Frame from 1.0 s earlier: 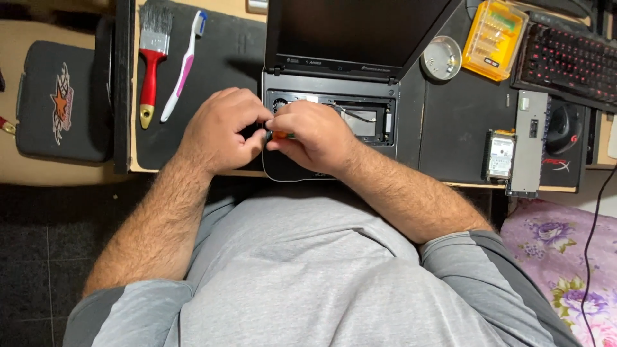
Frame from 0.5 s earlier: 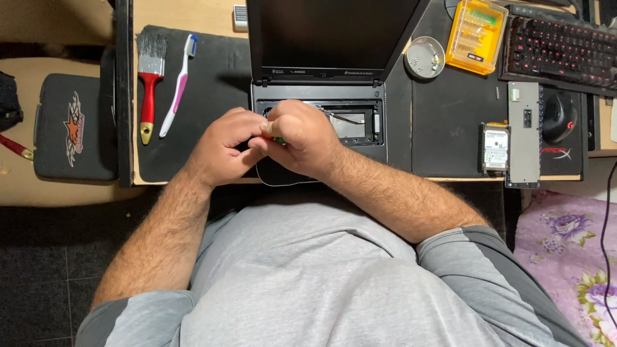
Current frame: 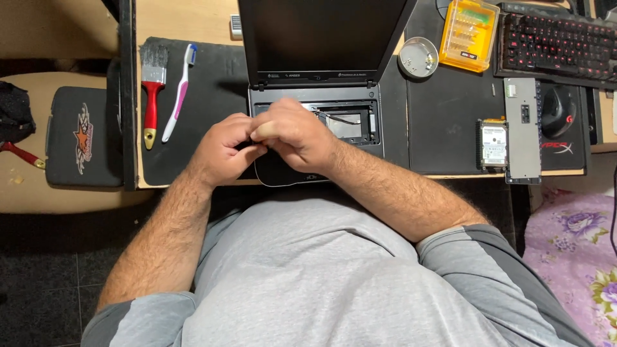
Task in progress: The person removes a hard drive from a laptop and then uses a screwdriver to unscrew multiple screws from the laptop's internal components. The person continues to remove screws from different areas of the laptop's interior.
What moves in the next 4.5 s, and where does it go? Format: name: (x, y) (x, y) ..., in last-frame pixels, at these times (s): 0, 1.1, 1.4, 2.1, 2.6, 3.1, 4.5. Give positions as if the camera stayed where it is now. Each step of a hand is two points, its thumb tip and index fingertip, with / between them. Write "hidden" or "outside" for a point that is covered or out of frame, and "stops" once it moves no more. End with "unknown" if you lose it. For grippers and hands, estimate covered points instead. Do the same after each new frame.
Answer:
right hand: (263, 141)/(252, 139) (264, 151)/(247, 140) (259, 155)/(251, 144) (261, 150)/(251, 139) (258, 159)/(249, 146) (259, 157)/(247, 141) (263, 152)/(249, 145)

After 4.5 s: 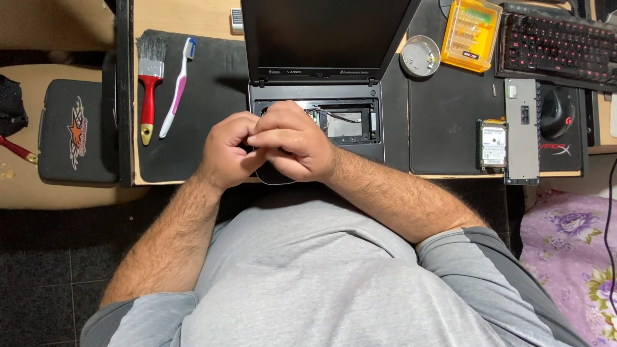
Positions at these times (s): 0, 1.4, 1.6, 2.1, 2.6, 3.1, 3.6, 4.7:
left hand: (275, 143)/(263, 144) (255, 154)/(258, 137) (257, 153)/(257, 137) (260, 146)/(258, 143) (258, 146)/(256, 146) (280, 161)/(276, 160) (210, 45)/(219, 71) (267, 41)/(271, 39)
right hand: (263, 150)/(248, 142) (275, 131)/(259, 118) (278, 130)/(266, 115) (279, 132)/(270, 119) (269, 150)/(263, 146) (284, 165)/(275, 156) (412, 70)/(407, 67) (430, 74)/(416, 76)

